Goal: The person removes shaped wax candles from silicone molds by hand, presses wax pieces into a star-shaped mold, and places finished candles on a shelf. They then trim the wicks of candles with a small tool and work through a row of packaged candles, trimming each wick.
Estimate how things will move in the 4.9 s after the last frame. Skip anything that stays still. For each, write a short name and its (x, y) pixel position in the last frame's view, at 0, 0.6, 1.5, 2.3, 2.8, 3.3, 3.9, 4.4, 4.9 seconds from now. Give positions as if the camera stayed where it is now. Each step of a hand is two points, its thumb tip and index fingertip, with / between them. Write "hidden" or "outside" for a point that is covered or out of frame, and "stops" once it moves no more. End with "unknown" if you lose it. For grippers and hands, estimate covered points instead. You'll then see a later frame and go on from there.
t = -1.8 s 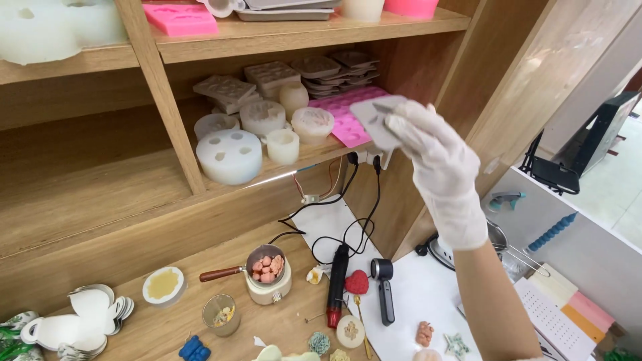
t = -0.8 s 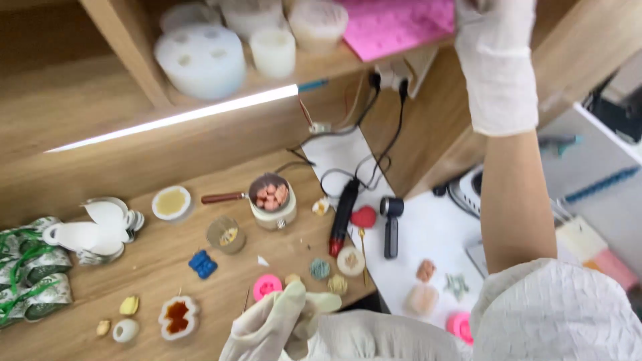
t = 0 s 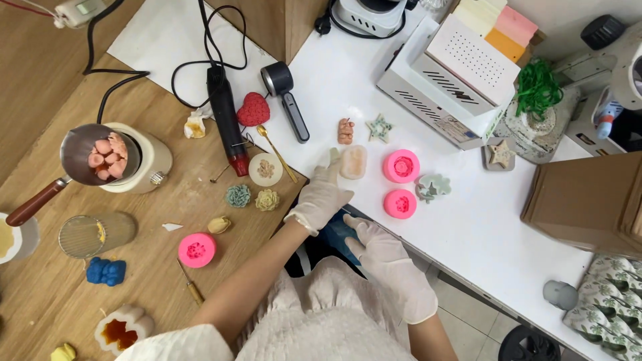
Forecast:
empty translucent bear mold: (353, 161) (347, 180) (160, 320) (164, 285) stops
small round pink mold: (399, 204) (399, 204) (399, 204) (399, 204) (423, 211) (438, 222) (428, 228) stops
candle wick with metal base: (220, 173) (220, 173) (220, 173) (220, 173) (220, 173) (220, 173) (220, 173) (209, 210) (164, 284)
left hand: (352, 195)/(331, 148) (355, 200)/(345, 171) outside (172, 308)/(151, 286) (256, 319)/(231, 303) (275, 314)/(253, 305) outside/(191, 356) outside outside
right hand: (348, 242)/(347, 218) (371, 228)/(368, 206) (237, 304)/(220, 279) (358, 277)/(359, 252) (403, 214)/(440, 203) (422, 228)/(455, 213) (394, 237)/(397, 236) (217, 218)/(206, 208) (160, 300)/(163, 299)

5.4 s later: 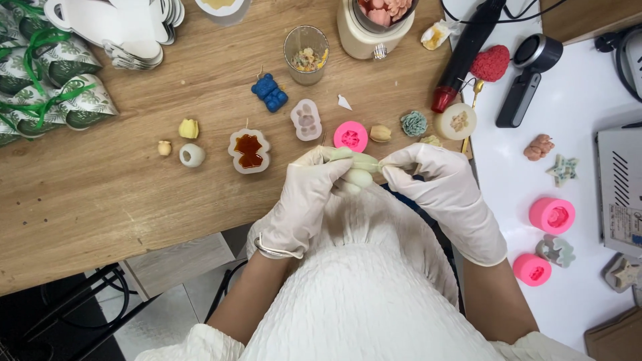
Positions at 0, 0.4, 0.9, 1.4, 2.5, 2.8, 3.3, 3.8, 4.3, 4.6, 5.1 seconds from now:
empty translucent bear mold: (306, 119) (306, 119) (306, 119) (306, 119) (306, 119) (306, 119) (306, 119) (317, 119) (380, 177) (413, 197) (431, 199)
candle wick with metal base: (375, 165) (384, 172) (410, 184) (413, 196) (384, 218) (376, 227) (291, 160) (322, 162) (366, 166) (403, 169) (445, 196)
wooden-handled awl: (325, 171) (325, 171) (325, 171) (325, 171) (325, 171) (325, 171) (329, 171) (444, 187) (436, 157) (482, 171) (515, 181)
left hand: (348, 159)/(356, 159) (383, 170)/(389, 170) (402, 182)/(403, 180) (414, 208)/(414, 197) (399, 235)/(393, 227) (382, 238)/(379, 234) (303, 175)/(304, 175) (326, 116)/(315, 117) (396, 197)/(385, 189) (412, 209)/(409, 194) (451, 230)/(437, 231)
right hand: (387, 174)/(386, 165) (400, 184)/(403, 164) (445, 196)/(439, 186) (433, 204)/(425, 182) (399, 218)/(392, 209) (398, 210)/(395, 184) (325, 200)/(326, 194) (428, 183)/(432, 174) (409, 164)/(400, 154) (455, 187)/(433, 185) (478, 198)/(459, 179)

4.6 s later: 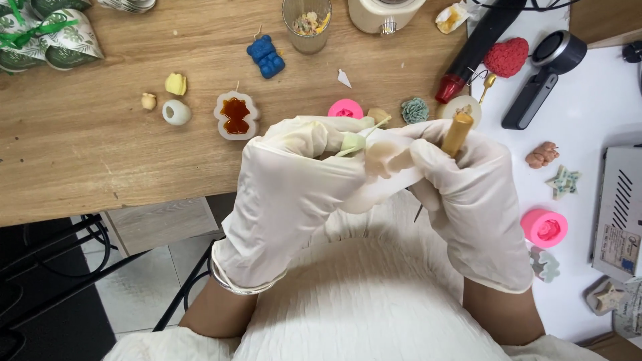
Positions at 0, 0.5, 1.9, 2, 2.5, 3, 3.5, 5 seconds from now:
empty translucent bear mold: (383, 165) (403, 171) (403, 176) (402, 181) (403, 174) (402, 176) (391, 179) (390, 184)
candle wick with metal base: (373, 128) (415, 165) (402, 170) (402, 170) (403, 168) (404, 167) (391, 173) (383, 181)
wooden-handled awl: (454, 138) (490, 155) (478, 158) (473, 160) (538, 166) (558, 157) (511, 116) (493, 89)
left hand: (364, 153)/(366, 140) (404, 183)/(391, 186) (423, 123)/(414, 104) (437, 141)/(440, 124) (418, 138)/(430, 125) (412, 126)/(412, 160) (402, 116)/(402, 169) (406, 147)/(389, 168)
right hand: (417, 141)/(397, 141) (438, 153)/(423, 135) (437, 150)/(433, 136) (438, 151)/(433, 142) (555, 135)/(523, 143) (563, 138)/(540, 145) (547, 77)/(521, 101) (475, 78)/(475, 89)

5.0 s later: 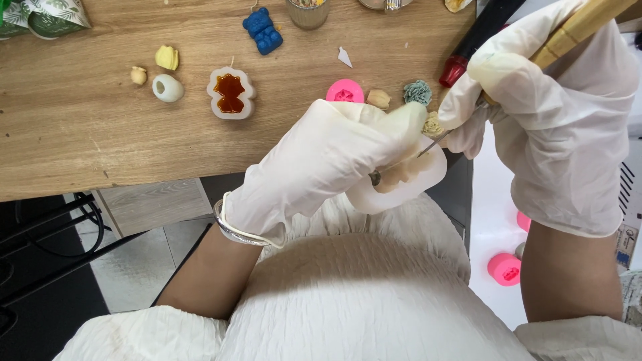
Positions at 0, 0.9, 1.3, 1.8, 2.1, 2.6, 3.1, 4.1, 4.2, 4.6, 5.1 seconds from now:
empty translucent bear mold: (398, 174) (396, 177) (393, 178) (392, 179) (395, 179) (396, 180) (414, 178) (436, 210) (435, 206) (418, 177) (328, 118)
candle wick with metal base: (391, 170) hidden hidden hidden (378, 177) (391, 178) (402, 190) (464, 188) (461, 174) (428, 134) hidden
wooden-handled awl: (542, 58) (561, 58) (550, 55) (571, 84) (588, 110) (589, 143) (601, 276) (479, 319) (471, 322) (479, 297) (389, 159)
left hand: (418, 134)/(399, 157) (433, 142)/(400, 170) (418, 151)/(397, 168) (410, 151)/(393, 166) (406, 153)/(389, 164) (406, 161)/(405, 157) (411, 170)/(419, 146) (402, 263)/(421, 183) (399, 258)/(405, 189) (398, 179)/(388, 142) (321, 97)/(327, 75)
right hand: (502, 56)/(500, 71) (531, 53)/(496, 98) (509, 51)/(494, 79) (525, 84)/(496, 109) (532, 107)/(496, 123) (532, 130)/(504, 139) (479, 243)/(497, 210) unknown

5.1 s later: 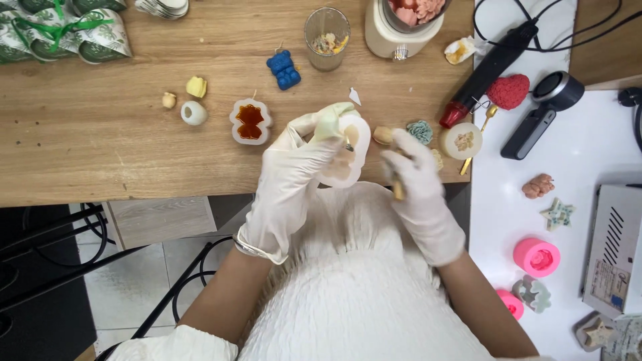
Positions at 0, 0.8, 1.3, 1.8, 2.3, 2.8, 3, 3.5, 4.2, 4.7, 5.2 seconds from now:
empty translucent bear mold: (343, 148) (331, 146) (351, 156) (355, 161) (378, 163) (380, 161) (382, 160) (374, 172) (369, 180) (370, 176) (377, 175)
wooden-handled awl: (397, 187) (315, 127) stops
left hand: (339, 131)/(343, 110) (317, 122)/(323, 107) (336, 123)/(346, 119) (340, 122)/(368, 125) (378, 162)/(386, 129) (381, 161)/(386, 120) (379, 154)/(389, 117) (361, 134)/(383, 131) (362, 136)/(384, 147) (361, 134)/(384, 143) (367, 127)/(388, 141)
right hand: (382, 173)/(376, 155) (336, 151)/(337, 131) (360, 157)/(365, 142) (357, 164)/(362, 149) (376, 179)/(385, 166) (381, 184)/(387, 172) (380, 183)/(387, 171) (368, 186)/(380, 171) (361, 194)/(380, 181) (366, 198)/(383, 179) (375, 200)/(403, 153)

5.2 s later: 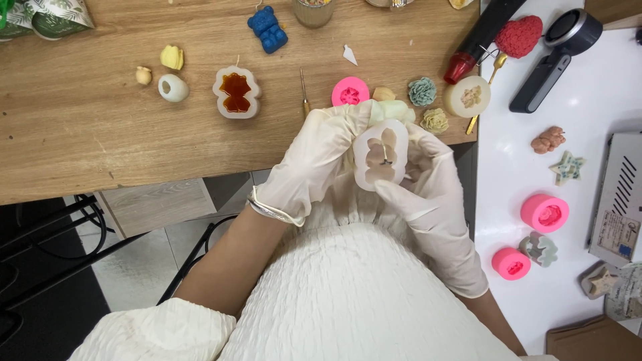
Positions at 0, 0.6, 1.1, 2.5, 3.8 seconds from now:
empty translucent bear mold: (380, 154) (379, 158) (380, 156) (389, 156) (395, 157)
candle wick with metal base: (384, 151) (383, 155) (384, 153) (395, 152) (402, 153)
left hand: (368, 102)/(392, 116) (378, 108)/(393, 113) (366, 94)/(391, 102) (383, 100)/(394, 118) (359, 74)/(388, 90)
right hand: (378, 183)/(409, 130) (385, 178)/(396, 134) (386, 178)/(396, 135) (395, 177)/(403, 133) (403, 178)/(408, 136)

